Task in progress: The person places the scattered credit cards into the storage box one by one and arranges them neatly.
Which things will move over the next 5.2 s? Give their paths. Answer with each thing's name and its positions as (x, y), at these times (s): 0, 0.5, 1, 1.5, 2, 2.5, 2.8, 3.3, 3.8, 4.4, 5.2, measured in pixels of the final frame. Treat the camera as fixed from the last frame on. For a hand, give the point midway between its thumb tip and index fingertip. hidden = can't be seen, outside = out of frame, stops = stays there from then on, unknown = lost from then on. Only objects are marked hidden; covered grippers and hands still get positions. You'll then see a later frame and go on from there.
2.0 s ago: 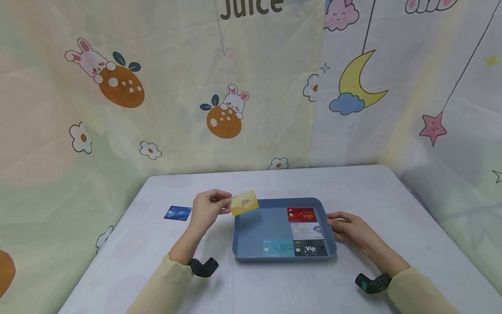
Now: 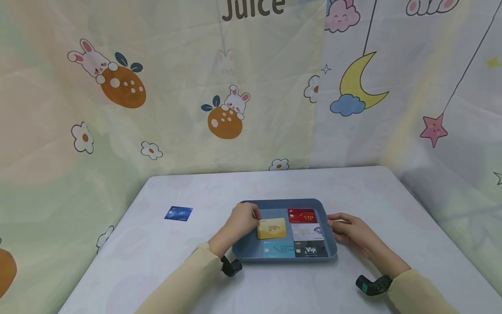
left hand: (260, 222) (263, 226) (265, 228) (266, 228) (266, 227) (258, 217) (250, 211) (234, 207) (208, 209) (186, 209) (171, 210)

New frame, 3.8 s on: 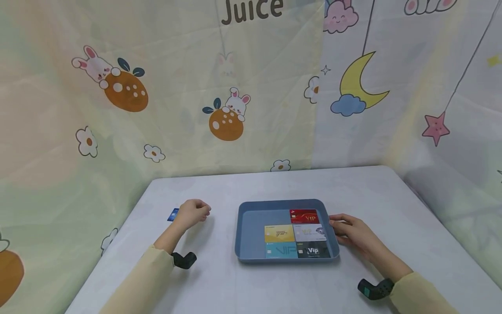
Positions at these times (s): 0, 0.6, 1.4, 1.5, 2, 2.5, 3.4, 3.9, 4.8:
dark blue VIP card: (174, 215) (174, 215) (183, 216) (183, 215) (183, 216) (183, 214) (183, 220) (190, 217) (200, 206)
left hand: (210, 210) (189, 211) (173, 211) (173, 212) (177, 216) (180, 217) (177, 213) (182, 209) (190, 204)

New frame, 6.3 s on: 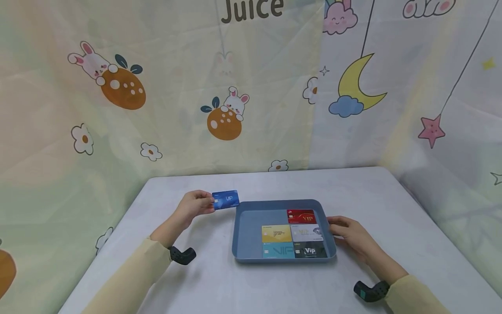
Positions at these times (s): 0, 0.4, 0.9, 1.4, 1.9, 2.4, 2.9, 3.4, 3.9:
dark blue VIP card: (225, 200) (237, 202) (245, 204) (250, 206) (254, 209) (258, 213) (265, 216) (271, 216) (275, 215)
left hand: (214, 199) (226, 202) (234, 204) (241, 206) (245, 207) (249, 210) (254, 210) (259, 210) (261, 207)

